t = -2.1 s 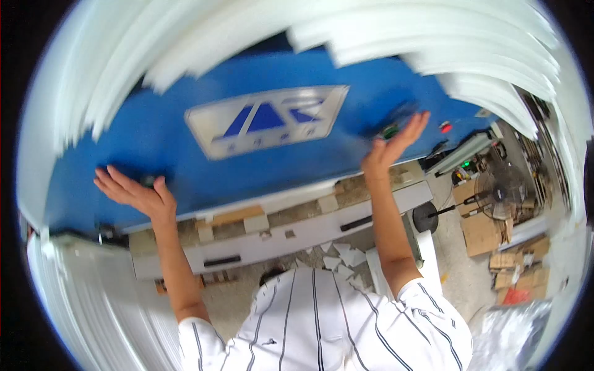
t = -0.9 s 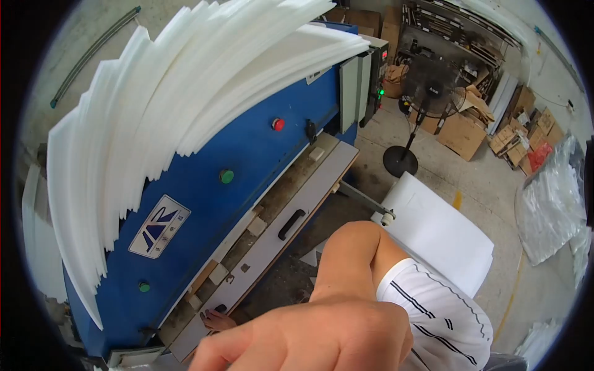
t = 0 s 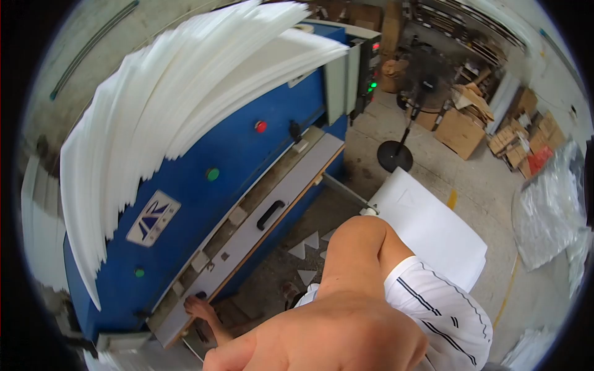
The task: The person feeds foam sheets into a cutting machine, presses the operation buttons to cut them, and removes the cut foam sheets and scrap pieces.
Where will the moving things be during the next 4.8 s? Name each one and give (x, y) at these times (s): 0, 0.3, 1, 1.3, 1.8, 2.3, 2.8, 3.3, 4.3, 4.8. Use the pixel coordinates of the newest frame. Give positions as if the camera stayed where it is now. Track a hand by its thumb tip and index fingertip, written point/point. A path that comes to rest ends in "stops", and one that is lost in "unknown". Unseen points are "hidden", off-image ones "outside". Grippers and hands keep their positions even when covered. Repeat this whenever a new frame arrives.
large white foam sheet: (219, 232) (219, 232) (219, 232) (219, 232) (224, 235) (216, 239) (217, 252) (220, 250) (212, 252) (212, 252)
left hand: (198, 296)/(192, 296) (198, 297)/(192, 296) (196, 294)/(194, 296) (197, 293)/(193, 295) (180, 273)/(176, 273) (167, 271)/(166, 266) (191, 293)/(188, 293) (195, 292)/(189, 290) (132, 260)/(117, 270) (141, 265)/(127, 271)
right hand: outside outside (250, 236)/(243, 223) (248, 229)/(244, 217) (249, 191)/(248, 184) (229, 181)/(230, 178) (252, 220)/(251, 210) (252, 220)/(251, 210) (185, 182)/(191, 157) (206, 190)/(208, 168)

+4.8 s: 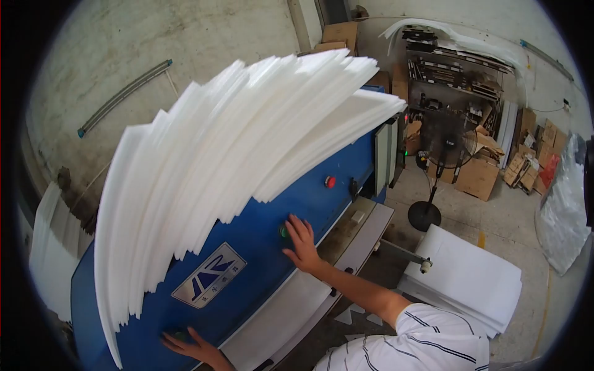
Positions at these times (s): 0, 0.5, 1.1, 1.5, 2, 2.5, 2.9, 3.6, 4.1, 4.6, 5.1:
large white foam sheet: (278, 320) (278, 320) (278, 320) (278, 320) (278, 320) (271, 326) (270, 328) (270, 327) (286, 335) stops
left hand: (188, 330)/(166, 334) (325, 333)/(321, 324) (339, 335)/(336, 333) (318, 336)/(310, 333) (230, 361)/(220, 366) (228, 357)/(228, 360) (220, 350)/(221, 346) (207, 334)/(202, 329) (237, 366)/(227, 358) (243, 364)/(231, 356) (243, 364)/(232, 356)
right hand: (286, 248)/(291, 223) (361, 268)/(362, 251) (364, 261)/(361, 247) (363, 259)/(360, 246) (360, 262)/(359, 250) (310, 281)/(308, 272) (307, 277)/(306, 271) (296, 257)/(294, 255) (315, 291)/(314, 293) (318, 283)/(316, 287) (316, 281)/(319, 287)

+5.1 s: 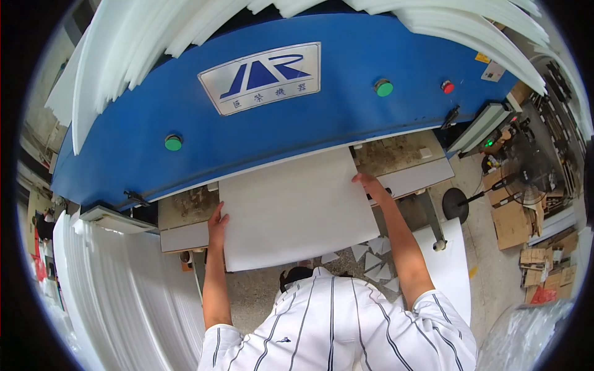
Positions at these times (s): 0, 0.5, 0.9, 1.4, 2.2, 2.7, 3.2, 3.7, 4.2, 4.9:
large white foam sheet: (295, 206) (295, 205) (295, 205) (295, 205) (295, 205) (295, 205) (295, 205) (295, 205) (282, 212) (277, 212)
left hand: (228, 215)/(223, 201) (177, 144)/(149, 136) (181, 128)/(147, 123) (225, 210)/(207, 199) (324, 258)/(313, 237) (330, 264)/(318, 247) (305, 246)/(298, 237) (218, 215)/(203, 213) (215, 197)/(213, 196) (213, 174)/(213, 166)
right hand: (358, 175)/(354, 183) (385, 96)/(417, 77) (365, 83)/(396, 64) (402, 167)/(418, 157) (414, 193)/(424, 180) (417, 188)/(425, 173) (412, 189)/(420, 174) (406, 188)/(414, 176) (350, 167)/(354, 159) (343, 152)/(338, 141)

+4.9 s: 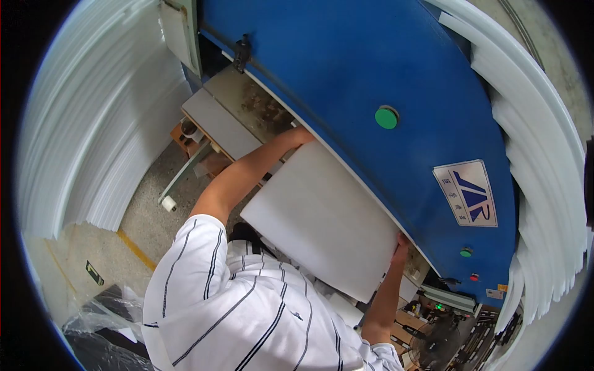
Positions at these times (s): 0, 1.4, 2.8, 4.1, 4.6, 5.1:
large white foam sheet: (323, 215) (362, 353) outside (318, 301) (329, 302) (316, 277)
left hand: (325, 134)/(329, 125) (302, 357)/(309, 354) unknown
right hand: (399, 234)/(402, 221) outside outside (341, 361)/(348, 359) (339, 357)/(347, 357) (345, 338)/(354, 338)

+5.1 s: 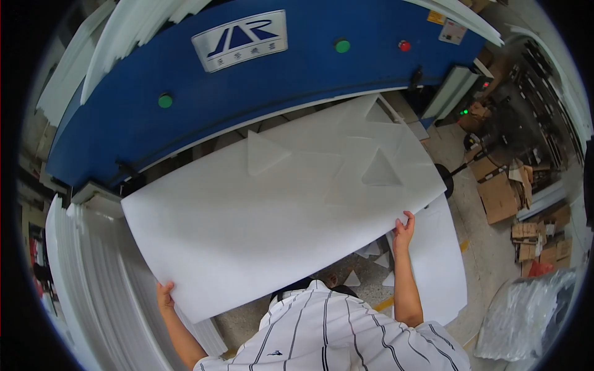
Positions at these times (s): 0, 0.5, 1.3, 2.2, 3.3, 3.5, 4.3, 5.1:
large white foam sheet: (283, 206) (222, 208) (223, 213) (265, 152) (255, 137) (255, 137) (255, 137) (263, 143)
triangular white foam scrap: (265, 153) (265, 153) (181, 180) (376, 187) (290, 168) (284, 172) hidden hidden
triangular white foam scrap: hidden hidden hidden hidden (226, 168) (217, 179) hidden hidden
left hand: (173, 283)/(167, 272) (186, 311)/(178, 304) (213, 318)/(205, 313) (285, 158)/(287, 160) (224, 166)/(221, 174) (218, 179)/(223, 182) outside (205, 165)/(202, 165)
right hand: (397, 220)/(405, 211) (326, 149)/(326, 137) (189, 184)/(190, 167) (381, 200)/(378, 192) (304, 169)/(304, 171) (300, 179)/(297, 178) (266, 250)/(262, 250) (321, 132)/(325, 129)

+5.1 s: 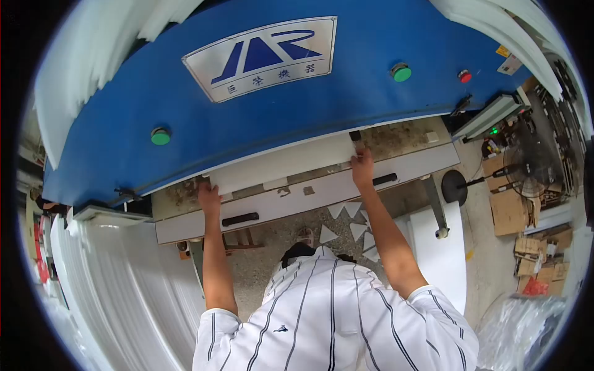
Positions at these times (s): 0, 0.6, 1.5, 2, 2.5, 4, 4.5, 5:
large white foam sheet: (283, 162) (287, 156) (287, 152) stops
left hand: (215, 184)/(212, 183) (216, 168)/(216, 169) (217, 168)/(216, 170) (171, 138)/(132, 135) (169, 121)/(127, 123) (266, 216)/(233, 207) (264, 214)/(234, 206) (263, 214)/(238, 209)
right hand: (352, 156)/(356, 151) (353, 138)/(357, 135) (354, 137)/(355, 138) (400, 91)/(435, 77) (382, 75)/(416, 53) (393, 189)/(402, 169) (387, 187)/(394, 167) (383, 183)/(389, 169)

